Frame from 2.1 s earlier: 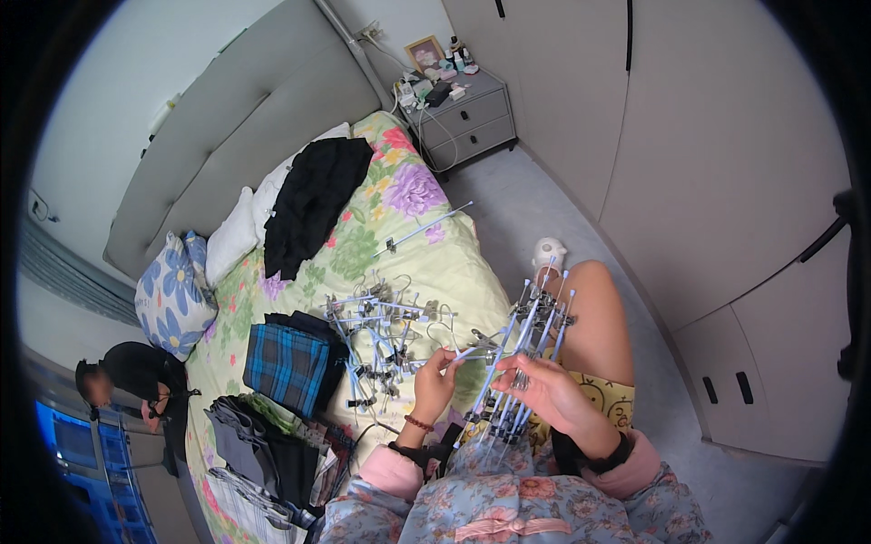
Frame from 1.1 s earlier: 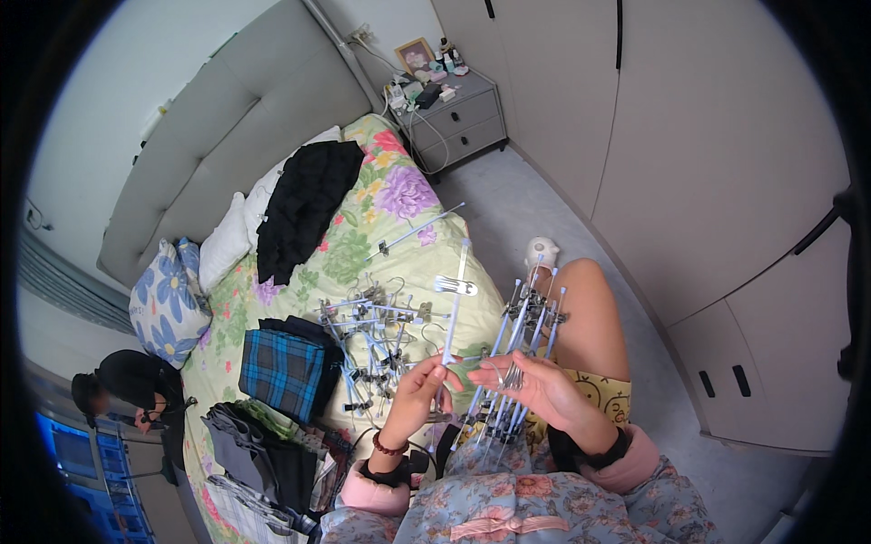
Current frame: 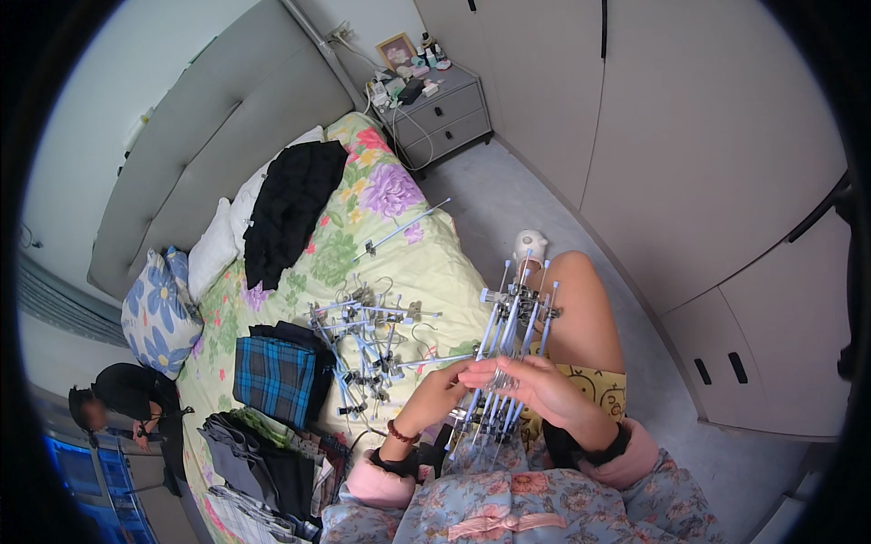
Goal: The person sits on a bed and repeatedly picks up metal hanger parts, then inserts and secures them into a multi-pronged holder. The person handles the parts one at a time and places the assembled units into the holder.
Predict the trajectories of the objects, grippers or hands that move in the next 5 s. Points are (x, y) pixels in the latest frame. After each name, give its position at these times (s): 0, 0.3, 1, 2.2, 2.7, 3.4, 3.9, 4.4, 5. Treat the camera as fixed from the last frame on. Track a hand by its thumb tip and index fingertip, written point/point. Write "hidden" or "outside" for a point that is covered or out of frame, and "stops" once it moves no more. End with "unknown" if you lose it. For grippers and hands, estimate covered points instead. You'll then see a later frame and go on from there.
blue clip hanger: (430, 360) (430, 360) (430, 360) (430, 360) (416, 350) (434, 375) (448, 357) (462, 345) (463, 368)
left hand: (469, 380)/(477, 360) (464, 377)/(469, 356) (464, 378)/(462, 356) (423, 366)/(417, 335) (408, 360)/(401, 349) (408, 359)/(406, 358) (448, 338)/(449, 335) (474, 328)/(490, 318) (342, 371)/(347, 372)
right hand: (503, 357)/(471, 367) (503, 354)/(471, 366) (517, 346)/(480, 360) (519, 347)/(483, 359) (525, 349)/(488, 359) (526, 345)/(491, 359) (533, 324)/(498, 342) (524, 339)/(498, 352) (524, 337)/(498, 358)

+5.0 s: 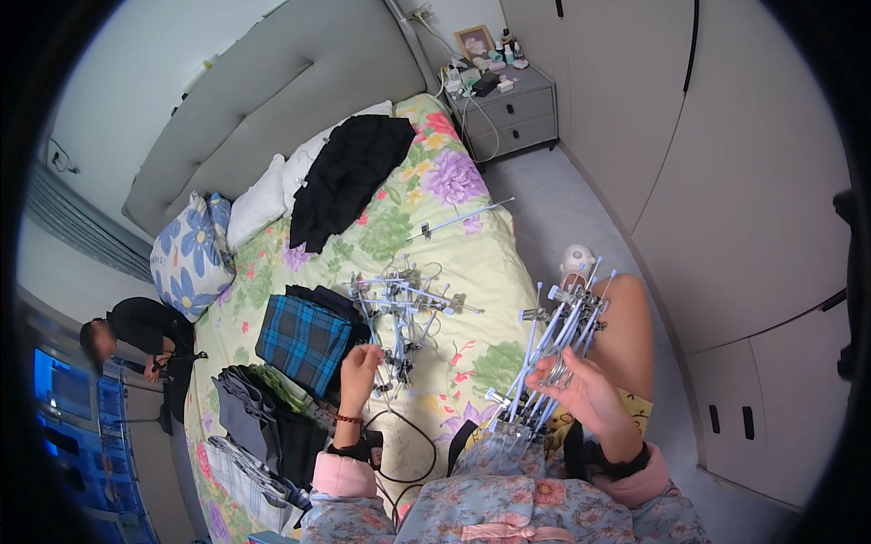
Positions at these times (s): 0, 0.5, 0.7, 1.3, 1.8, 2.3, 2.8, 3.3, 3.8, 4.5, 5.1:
blue clip hanger: (374, 347) (372, 342) (343, 339) (415, 374) (426, 365) (476, 338) (500, 373) (503, 340) (511, 356) (522, 352) (524, 355)
left hand: (377, 347)/(380, 348) (377, 332)/(389, 330) (352, 329)/(359, 333) (408, 385)/(424, 386) (410, 388)/(422, 390) (471, 359)/(474, 355) (487, 359)/(493, 356) (499, 320)/(507, 317) (527, 339)/(535, 335) (428, 356)/(420, 343) (386, 328)/(383, 328)

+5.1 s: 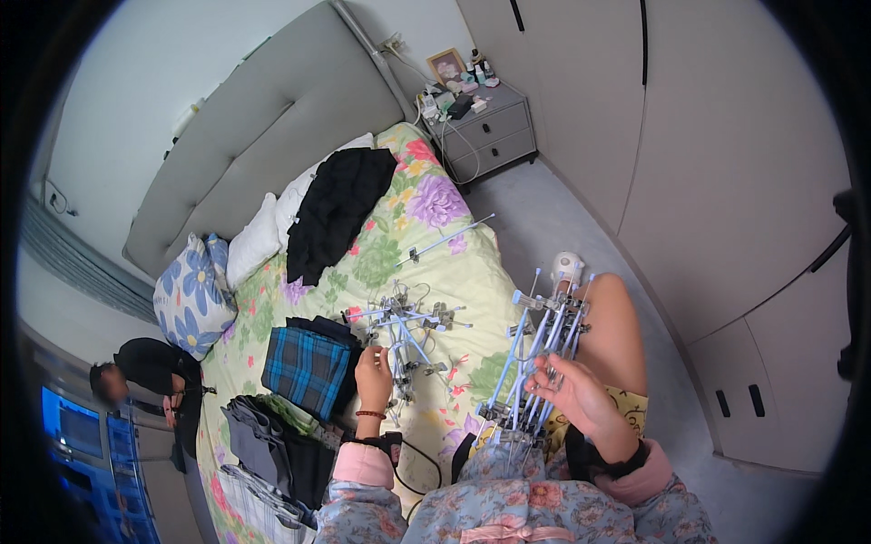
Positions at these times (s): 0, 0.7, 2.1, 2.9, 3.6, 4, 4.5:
blue clip hanger: (406, 340) (449, 340) (487, 304) (513, 363) (506, 363) hidden hidden
left hand: (383, 351)/(380, 350) (413, 337)/(415, 332) (473, 330)/(487, 315) (510, 365)/(532, 335) (416, 328)/(412, 319) (409, 324)/(391, 315) (385, 310)/(382, 312)
right hand: (556, 355)/(538, 364) (555, 356)/(529, 363) (551, 351)/(525, 361) (553, 357)/(533, 364) (538, 366)/(520, 376) stops

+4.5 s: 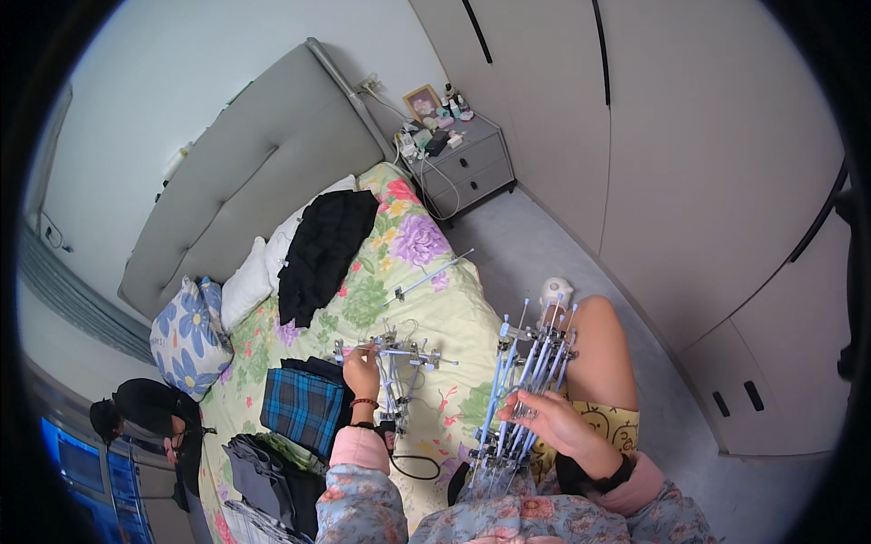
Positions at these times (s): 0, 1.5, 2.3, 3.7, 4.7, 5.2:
blue clip hanger: (397, 354) (489, 389) (479, 394) hidden hidden hidden
blue clip hanger: hidden (398, 353) (398, 353) (404, 369) (373, 386) (428, 383)
left hand: (375, 349)/(372, 350) (482, 411)/(481, 400) (405, 382)/(397, 372) (401, 394)/(394, 391) (357, 365)/(354, 365) (430, 388)/(441, 386)

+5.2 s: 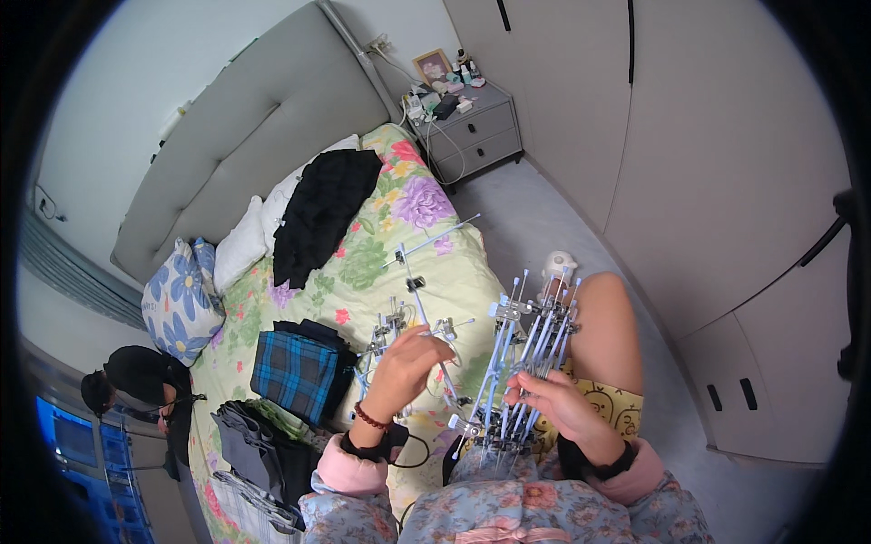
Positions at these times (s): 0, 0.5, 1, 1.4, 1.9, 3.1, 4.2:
blue clip hanger: (435, 351) (408, 350) (371, 349) (409, 341) (487, 373) hidden hidden
blue clip hanger: hidden hidden hidden hidden (415, 366) (430, 366) (488, 379)
left hand: (432, 357)/(444, 355) (397, 329)/(401, 324) (370, 327)/(364, 331) (414, 343)/(406, 345) (474, 402)/(472, 369) (428, 368)/(423, 366) (412, 348)/(406, 335)

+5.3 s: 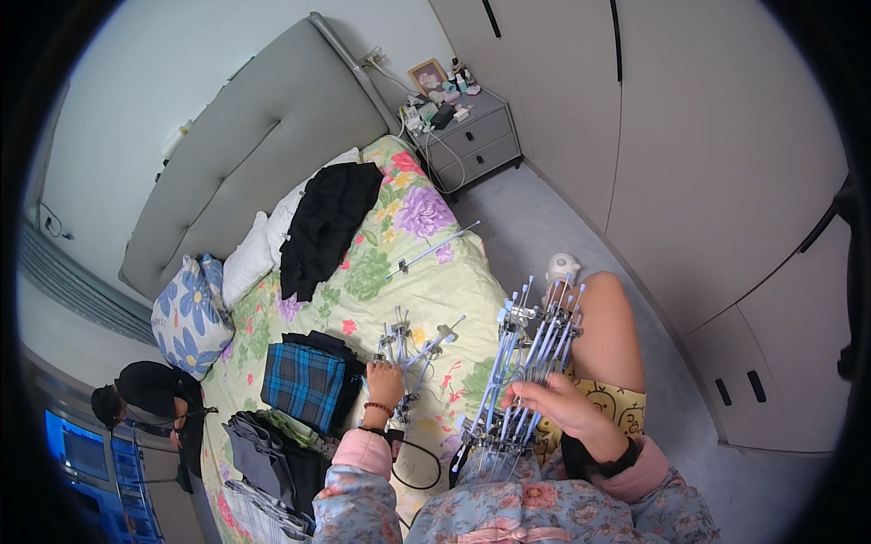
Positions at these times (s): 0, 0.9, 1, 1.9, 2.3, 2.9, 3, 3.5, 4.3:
blue clip hanger: (414, 359) (460, 371) (460, 376) (471, 388) stops
blue clip hanger: hidden hidden hidden (399, 368) (399, 368) (393, 366) (395, 366) (401, 362) (366, 338)
left hand: (400, 371)/(395, 373) (458, 385)/(451, 394) (460, 387)/(455, 398) (476, 400)/(477, 395) (412, 360)/(403, 356) (397, 365)/(394, 367) (393, 362)/(390, 365) (401, 362)/(413, 363) (360, 348)/(358, 343)

